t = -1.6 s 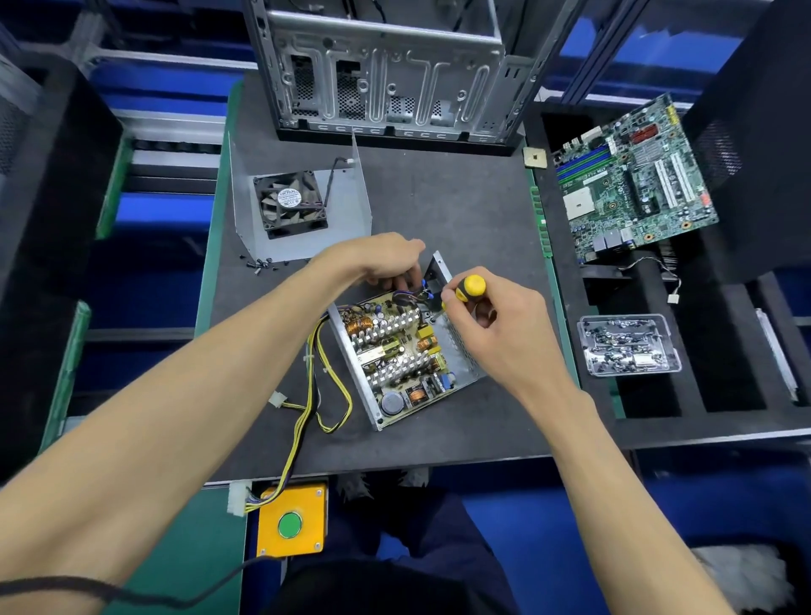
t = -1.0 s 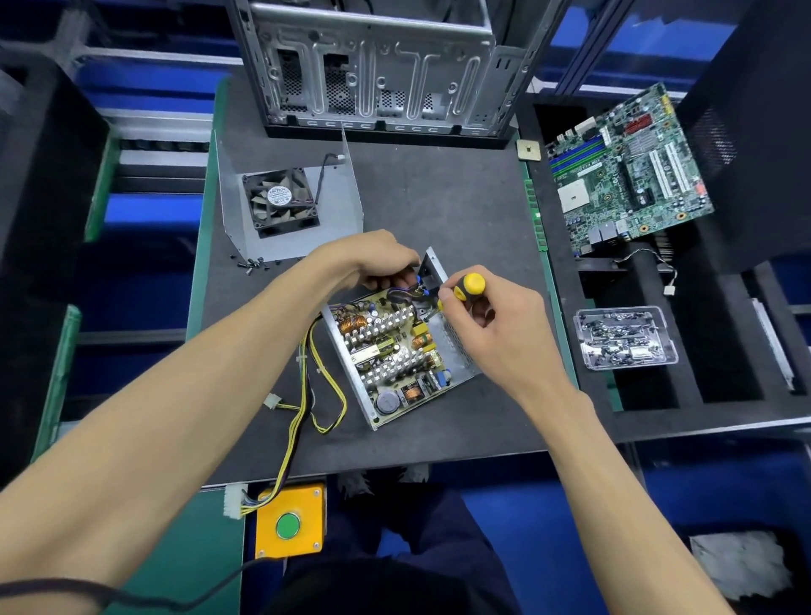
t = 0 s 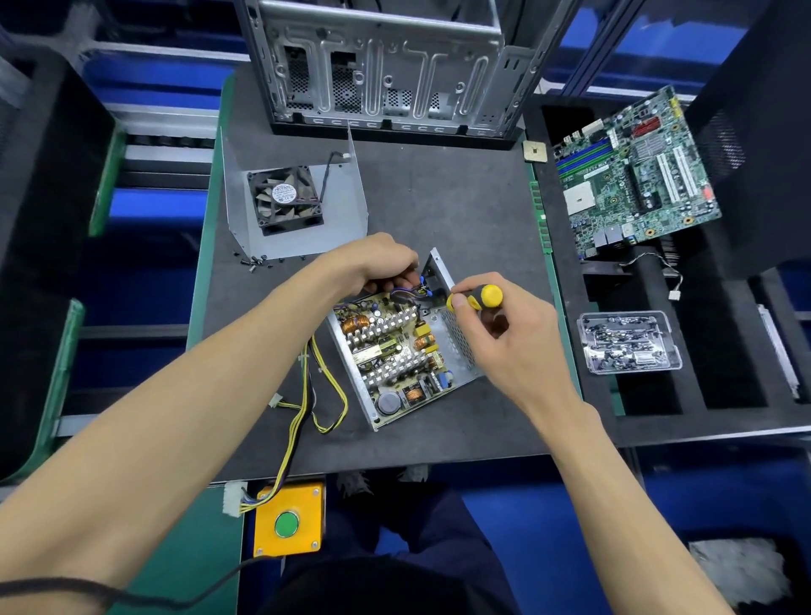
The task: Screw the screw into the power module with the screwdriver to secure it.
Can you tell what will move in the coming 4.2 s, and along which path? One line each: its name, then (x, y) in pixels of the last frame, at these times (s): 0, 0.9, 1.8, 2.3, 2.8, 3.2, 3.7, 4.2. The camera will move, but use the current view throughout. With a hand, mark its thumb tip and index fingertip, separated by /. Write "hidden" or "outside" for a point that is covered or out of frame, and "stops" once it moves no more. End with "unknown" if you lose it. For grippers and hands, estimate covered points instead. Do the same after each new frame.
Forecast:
yellow and black screwdriver: (474, 299) (477, 301) (474, 298) (502, 269) (492, 259) (500, 278) (513, 259) (523, 253)
small black screw: hidden hidden hidden hidden hidden (430, 310) (428, 280) (431, 270)
left hand: (411, 264)/(414, 285) (411, 245)/(411, 291) (404, 246)/(415, 290) (406, 223)/(418, 252) (418, 261)/(431, 289) (389, 267)/(406, 275) (415, 296)/(434, 287) (415, 280)/(423, 276)
right hand: (461, 296)/(458, 299) (462, 298)/(461, 298) (458, 297)/(457, 298) (502, 255)/(494, 267) (497, 244)/(488, 248) (500, 260)/(493, 278) (517, 237)/(505, 248) (535, 230)/(518, 238)

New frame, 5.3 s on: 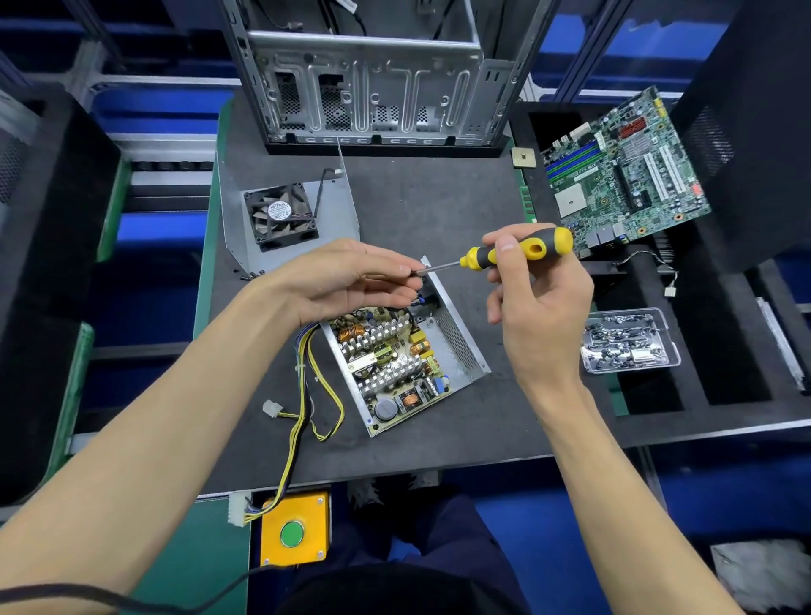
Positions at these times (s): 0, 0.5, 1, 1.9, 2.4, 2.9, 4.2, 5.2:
yellow and black screwdriver: (498, 255) (516, 284) (515, 291) (514, 289) (509, 289) (503, 291) (453, 284) (450, 283)
small black screw: (414, 273) (431, 313) (429, 319) (430, 317) (429, 317) (427, 318) (418, 315) (416, 317)
left hand: (407, 277)/(422, 274) (394, 277)/(400, 296) (410, 278)/(403, 298) (406, 292)/(395, 293) (399, 289)/(409, 289) (396, 291)/(401, 293) (398, 298)/(403, 296) (399, 297)/(402, 299)
right hand: (505, 230)/(493, 239) (524, 259)/(509, 273) (523, 265)/(509, 278) (521, 263)/(508, 275) (518, 264)/(503, 273) (509, 267)/(496, 276) (443, 280)/(447, 296) (438, 282)/(445, 298)

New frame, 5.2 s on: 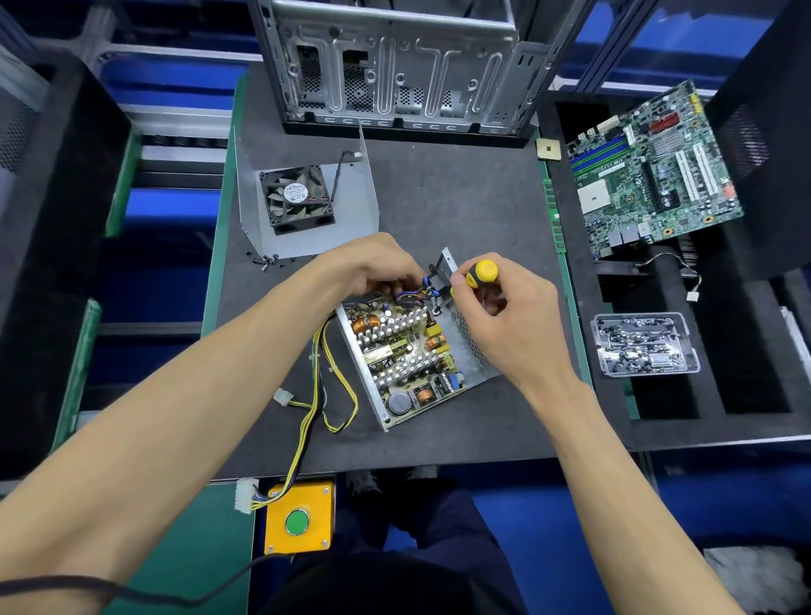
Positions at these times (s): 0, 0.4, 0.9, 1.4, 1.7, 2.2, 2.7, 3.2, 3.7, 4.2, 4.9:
yellow and black screwdriver: (474, 278) (475, 277) (472, 280) (472, 281) (474, 281) (471, 282) (470, 286) (465, 282) (461, 282) (456, 278) (476, 282)
left hand: (415, 289)/(418, 290) (414, 289)/(417, 288) (415, 287)/(415, 288) (415, 287)/(416, 288) (415, 287)/(416, 286) (414, 287)/(414, 287) (415, 286)/(417, 286) (416, 287)/(416, 284) (417, 287)/(414, 287) (496, 250)/(453, 244) (501, 296)/(479, 257)
right hand: (461, 276)/(467, 292) (463, 272)/(468, 289) (461, 276)/(465, 293) (460, 278)/(464, 293) (461, 277)/(463, 291) (458, 278)/(463, 292) (458, 278)/(461, 293) (453, 278)/(460, 292) (433, 280)/(475, 297) (420, 275)/(440, 265) (457, 302)/(478, 302)

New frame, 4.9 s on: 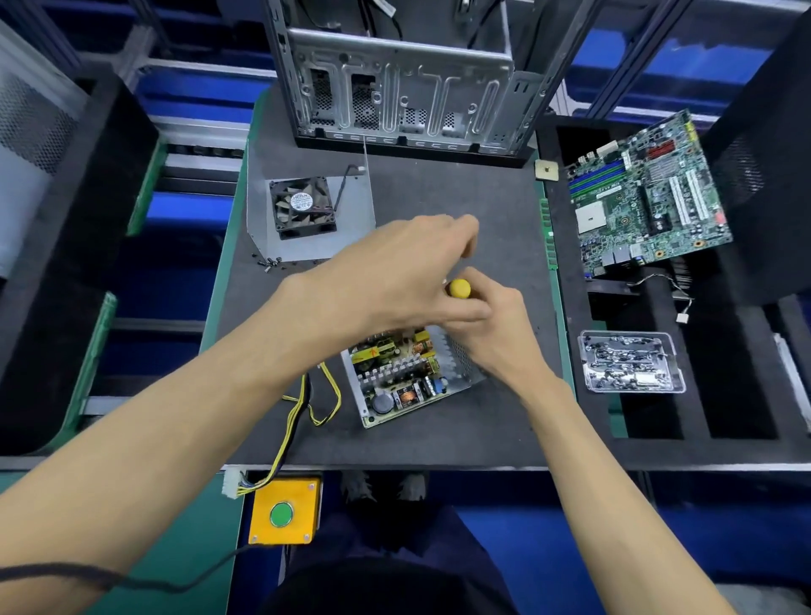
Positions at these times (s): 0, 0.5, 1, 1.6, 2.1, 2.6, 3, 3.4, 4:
yellow and black screwdriver: (457, 292) (463, 296) (459, 277) (448, 267) (451, 276) (443, 274) (468, 282) stops
left hand: (478, 305)/(460, 268) (454, 282)/(461, 273) (477, 293)/(454, 267) (471, 280)/(455, 261) (458, 281)/(464, 275) (468, 276)/(437, 253) (484, 263)/(466, 238) (487, 280)/(466, 268) (487, 277)/(464, 270)
right hand: (440, 310)/(461, 310) (434, 306)/(460, 311) (446, 302)/(455, 307) (435, 295)/(455, 307) (431, 297)/(465, 307) (424, 297)/(438, 311) (433, 291)/(460, 319) (436, 294)/(468, 315) (437, 290)/(459, 313)

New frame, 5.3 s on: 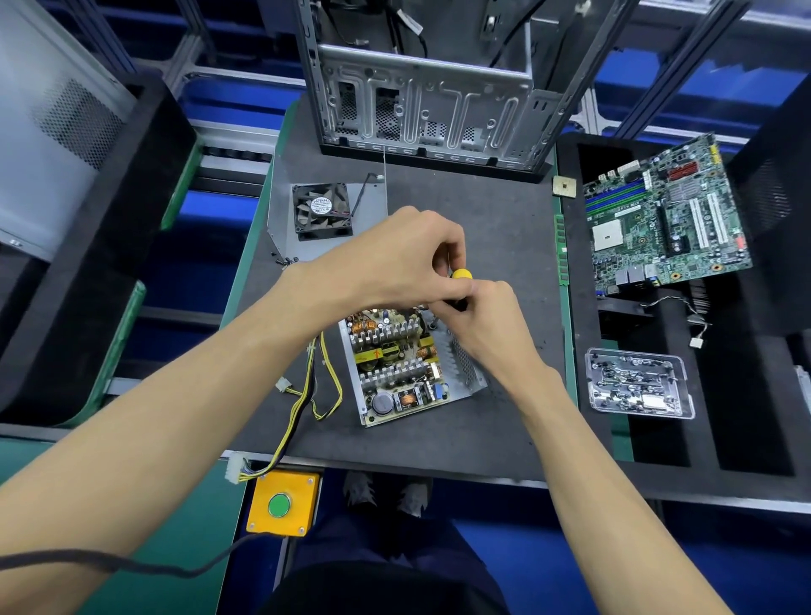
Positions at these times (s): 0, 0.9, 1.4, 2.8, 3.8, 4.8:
yellow and black screwdriver: (459, 284) (446, 288) (455, 293) (484, 307) (483, 297) (512, 277)
metal power supply module with cables: (404, 356) (404, 356) (404, 356) (412, 357) (418, 365) (438, 329)
left hand: (475, 284)/(456, 277) (464, 296)/(444, 278) (457, 297)/(457, 287) (451, 304)/(430, 298) (458, 309)/(453, 300) (437, 249)/(417, 267)
right hand: (428, 296)/(452, 321) (430, 306)/(463, 323) (440, 305)/(462, 321) (460, 290)/(456, 307) (461, 293)/(450, 309) (476, 269)/(471, 285)

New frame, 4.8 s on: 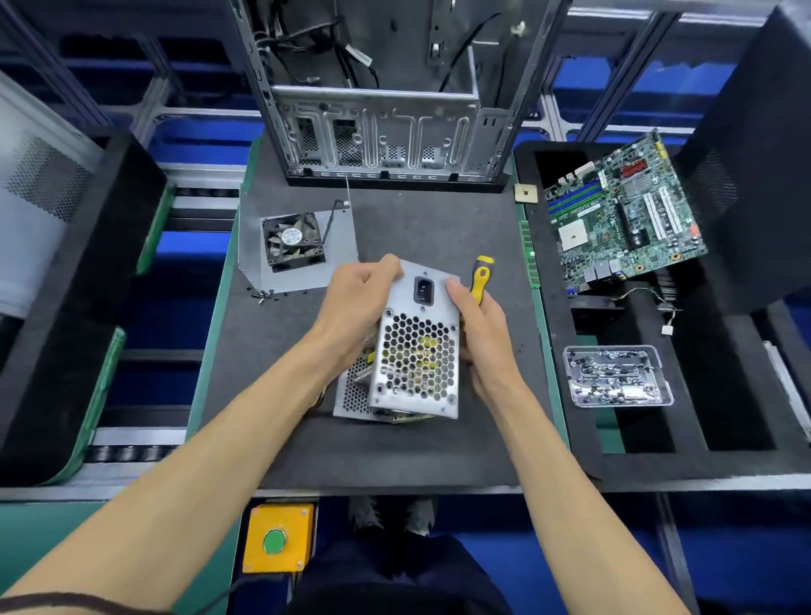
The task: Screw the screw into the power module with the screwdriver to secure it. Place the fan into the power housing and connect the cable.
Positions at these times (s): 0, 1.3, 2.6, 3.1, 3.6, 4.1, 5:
yellow and black screwdriver: (478, 288) (499, 217) (380, 172) (468, 191) (506, 214) (516, 225) (514, 220)
small black screw: hidden hidden (311, 244) (357, 207) (404, 227) (410, 228) (427, 262)
left hand: (401, 269)/(382, 289) (337, 250)/(361, 255) (300, 252)/(301, 246) (351, 209)/(360, 204) (393, 233)/(402, 228) (399, 228)/(411, 227) (398, 274)/(389, 249)
right hand: (442, 284)/(440, 299) (503, 173)/(465, 214) (375, 143)/(365, 180) (472, 167)/(450, 187) (513, 190)/(489, 208) (526, 203)/(498, 215) (520, 186)/(495, 218)

